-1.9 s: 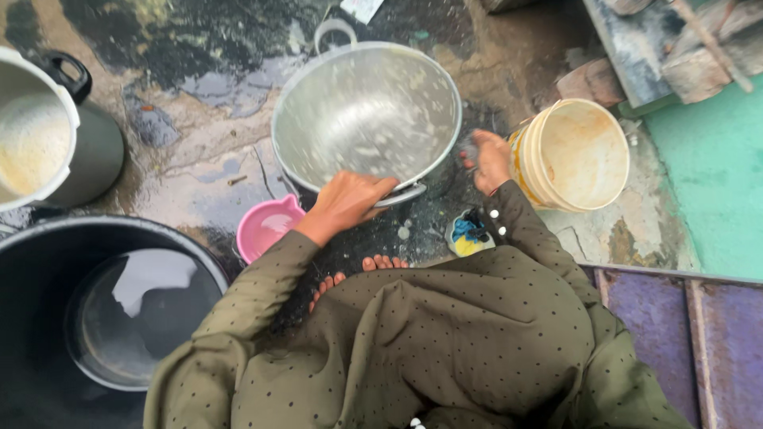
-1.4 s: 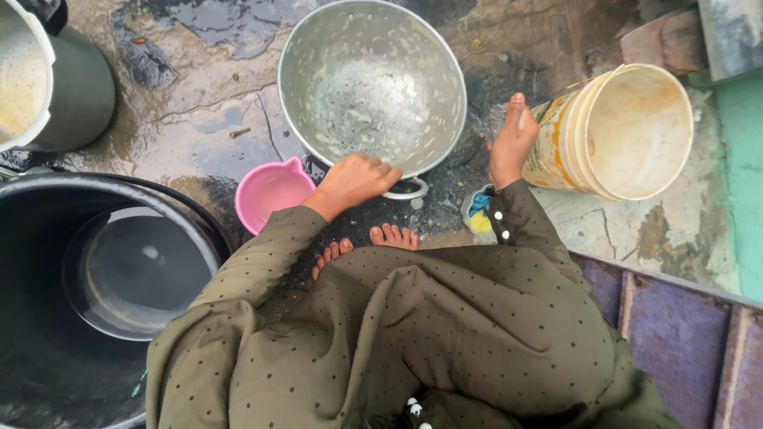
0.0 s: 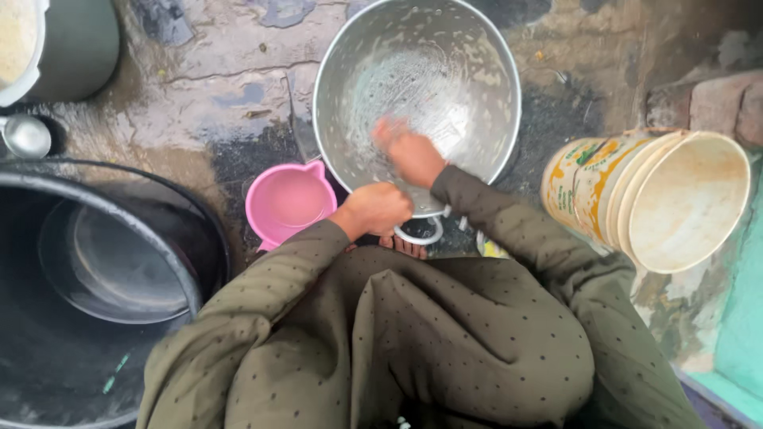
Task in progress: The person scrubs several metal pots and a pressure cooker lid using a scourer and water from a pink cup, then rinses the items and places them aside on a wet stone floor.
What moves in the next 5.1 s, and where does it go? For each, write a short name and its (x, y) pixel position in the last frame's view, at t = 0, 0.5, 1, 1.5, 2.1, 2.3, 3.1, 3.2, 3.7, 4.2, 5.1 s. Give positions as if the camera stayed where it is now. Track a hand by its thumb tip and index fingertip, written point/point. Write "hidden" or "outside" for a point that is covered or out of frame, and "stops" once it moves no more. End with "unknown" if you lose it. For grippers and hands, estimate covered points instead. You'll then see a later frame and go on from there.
metal wok with two loop handles: (417, 105) (419, 110) (414, 113) (417, 111) (407, 113) (425, 110) (431, 24) (427, 27) (464, 6) (445, 70) (445, 50)
pink plastic mug: (290, 204) (290, 204) (290, 204) (290, 204) (290, 204) (290, 204) (290, 204) (290, 204) (290, 204) (336, 216) (381, 224)
steel wool scourer: (391, 129) (452, 89) (434, 83) (409, 87) (386, 38) (446, 52) (497, 239) (486, 236) (481, 251) stops
left hand: (388, 223)/(392, 214) (384, 222)/(387, 215) (389, 221)/(390, 214) (391, 220)/(393, 213) (397, 218)/(398, 219) (394, 213)/(397, 211) (400, 90)/(409, 77) (394, 108)/(403, 91) (298, 235)/(288, 205) (337, 249)/(321, 237) (374, 277)/(354, 244)
right hand: (407, 136)/(395, 111) (451, 122)/(428, 93) (430, 114)/(416, 78) (404, 124)/(393, 82) (440, 47)/(387, 38) (459, 79)/(433, 48) (487, 244)/(497, 227) (479, 241)/(490, 224) (494, 128)/(499, 89) (440, 172)/(430, 159) (432, 153)/(433, 145)

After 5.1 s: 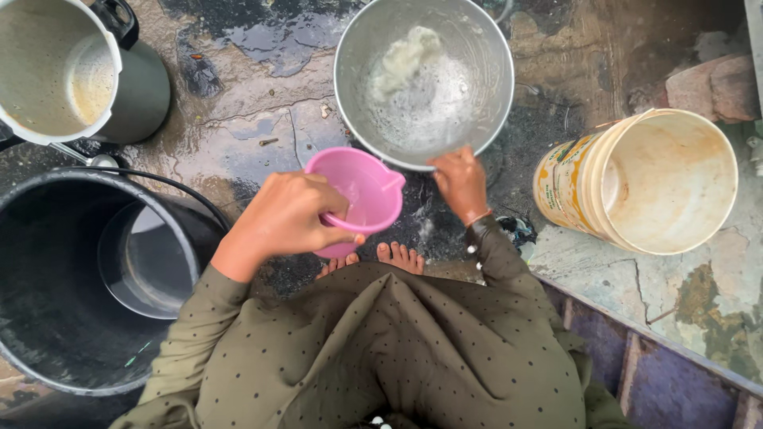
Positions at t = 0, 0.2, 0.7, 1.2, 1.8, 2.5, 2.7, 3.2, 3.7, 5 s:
metal wok with two loop handles: (423, 81) (443, 65) (504, 77) (484, 104) (485, 91) (388, 123) (366, 138) (372, 146) (372, 146) (393, 150)
pink plastic mug: (354, 193) (349, 180) (350, 47) (356, 14) (358, 20) (33, 230) (102, 230) (169, 239) (44, 292) (267, 137)
left hand: (357, 244)/(340, 219) (356, 231)/(332, 211) (407, 105)/(396, 103) (476, 39)/(471, 37) (474, 50)/(462, 53) outside/(8, 234) (58, 264)/(90, 240) (118, 244)/(135, 237) (99, 292)/(84, 300) (283, 167)/(286, 164)
right hand: (430, 168)/(429, 161) (456, 120)/(466, 127) (569, 109)/(515, 99) (558, 130)/(502, 118) (555, 127)/(514, 116) (387, 186)/(406, 191) (374, 220)/(381, 218) (384, 215)/(399, 204) (406, 154)/(412, 147) (350, 227)/(347, 208)

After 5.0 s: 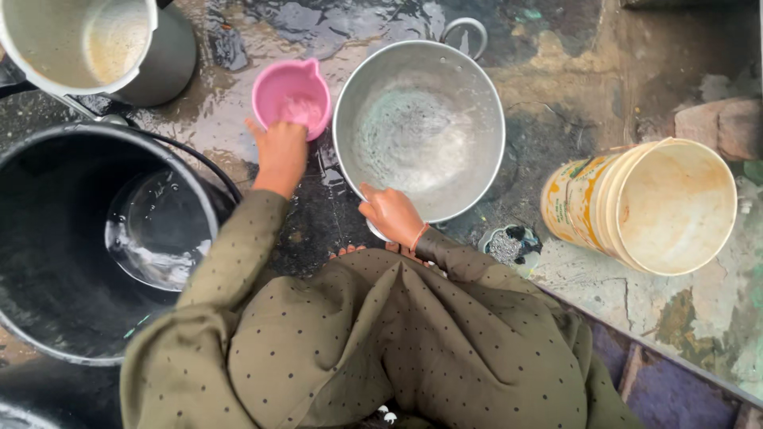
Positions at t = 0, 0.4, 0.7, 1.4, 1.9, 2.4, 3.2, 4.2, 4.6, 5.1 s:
metal wok with two loop handles: (418, 131) (427, 130) (443, 135) (451, 135) (464, 132) (441, 122) (519, 46) outside (499, 28) (465, 60)
pink plastic mug: (291, 99) (303, 105) (303, 105) (303, 105) (303, 105) (303, 105) (303, 105) (287, 100) (311, 71) outside
left hand: (303, 133)/(305, 131) (379, 167)/(351, 133) (373, 187)/(358, 137) (379, 158)/(365, 131) (391, 160)/(400, 95) (379, 139)/(363, 92) (400, 124)/(409, 115) (315, 155)/(310, 124) (317, 119)/(325, 112) (394, 60)/(377, 60)
right hand: (365, 204)/(364, 185) (371, 190)/(369, 180) (425, 213)/(413, 183) (382, 162)/(375, 147) (506, 133)/(476, 122) (472, 211)/(460, 191) (530, 141)/(531, 139) (515, 91)/(464, 52) (547, 129)/(495, 95) (512, 143)/(465, 127)

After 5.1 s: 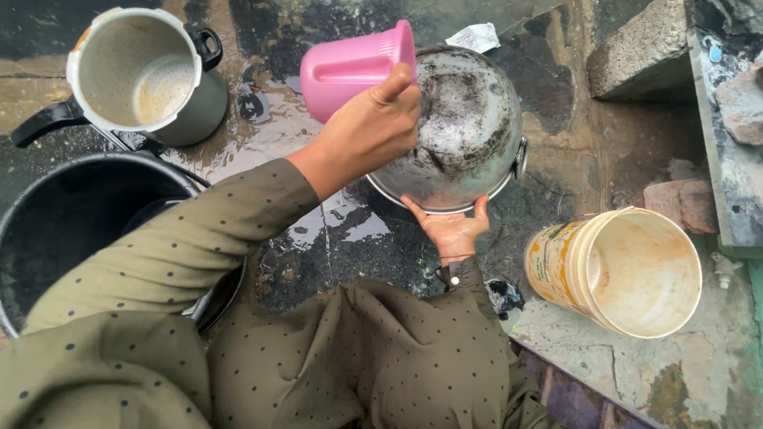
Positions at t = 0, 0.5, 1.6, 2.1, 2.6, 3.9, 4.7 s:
metal wok with two loop handles: (451, 129) (488, 92) (468, 141) (510, 127) (507, 123) hidden outside
pink plastic mug: (355, 74) (339, 66) (282, 101) (283, 172) stops
left hand: (391, 120)/(378, 119) (343, 118)/(347, 124) (297, 135)/(299, 122) (348, 143)/(356, 142) (394, 97)/(427, 106) unknown
right hand: (490, 196)/(451, 182) (508, 162)/(486, 153) (447, 234)/(475, 242) (478, 221)/(506, 226) (476, 234)/(490, 246) (306, 275)/(297, 269) (323, 241)/(289, 211)

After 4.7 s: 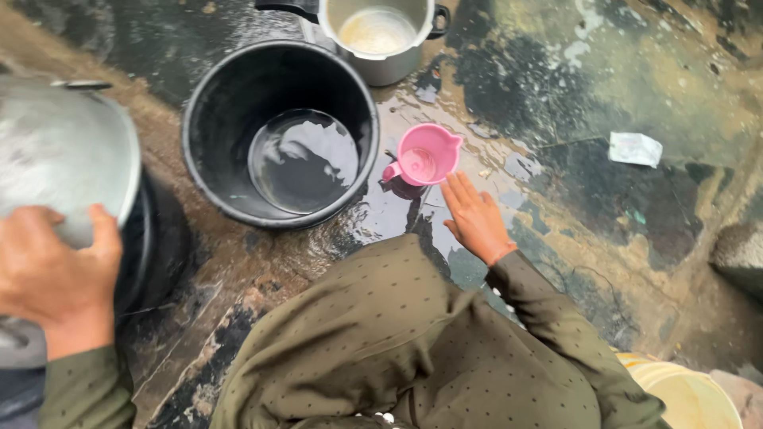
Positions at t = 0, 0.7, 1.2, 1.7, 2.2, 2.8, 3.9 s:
metal wok with two loop handles: (57, 173) (120, 214) (120, 214) (120, 214) (120, 214) (4, 216) (185, 210)
pink plastic mug: (427, 155) (478, 229) (542, 161) (585, 239) (408, 209) (423, 220) (423, 220)
pressure cooker pot with black handles: (378, 33) (378, 33) (434, 78) (505, 161) (494, 150) (494, 150) (531, 185)
left hand: (91, 229)/(71, 236) (426, 84)/(415, 42) (460, 122)/(460, 121) (491, 233)/(501, 216) (251, 241)/(275, 230) (54, 251)/(71, 229) (484, 174)/(475, 149)
right hand: (449, 223)/(447, 182) (495, 232)/(494, 227) (556, 171)/(559, 162) (577, 228)/(579, 220) (432, 245)/(425, 234) (431, 243)/(428, 231) (509, 244)/(512, 226)

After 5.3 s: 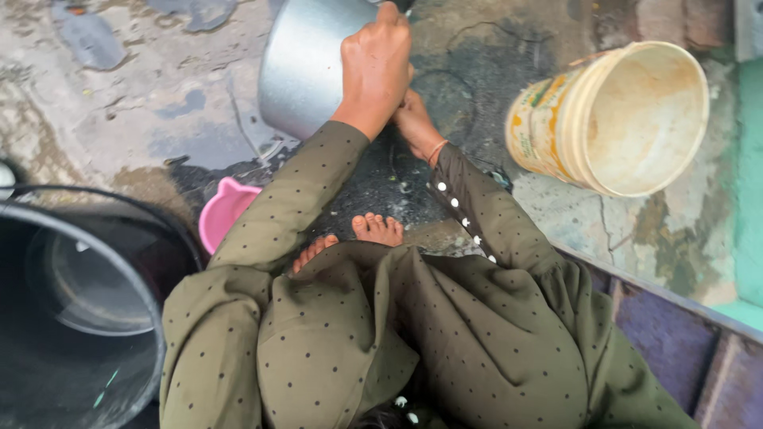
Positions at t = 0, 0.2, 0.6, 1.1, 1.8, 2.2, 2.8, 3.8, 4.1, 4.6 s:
pressure cooker pot with black handles: (322, 66) (377, 85) (401, 96) (370, 94) (341, 103) (327, 111) (320, 127) (323, 119) stops
steel wool scourer: hidden hidden (475, 202) (508, 194) (340, 113) (317, 94) (342, 106) (330, 148) (331, 119) (314, 168)
blue and black scrubbing rag: hidden hidden (489, 188) (437, 151) (351, 90) (325, 80) (349, 92) (334, 123) (331, 134) (325, 152)
left hand: (397, 56)/(397, 42) (444, 97)/(444, 98) (469, 118)/(467, 120) (363, 77)/(396, 46) (283, 96)/(282, 44) (276, 94)/(292, 45) (277, 96)/(296, 59) (262, 89)/(265, 60) (265, 92)/(263, 59) (263, 98)/(263, 59)
right hand: (381, 109)/(377, 95) (417, 121)/(429, 95) (486, 211)/(487, 198) (496, 198)/(511, 183) (346, 136)/(334, 100) (324, 120)/(310, 108) (340, 144)/(323, 115) (347, 159)/(327, 134) (320, 106)/(346, 104) (338, 174)/(312, 170)

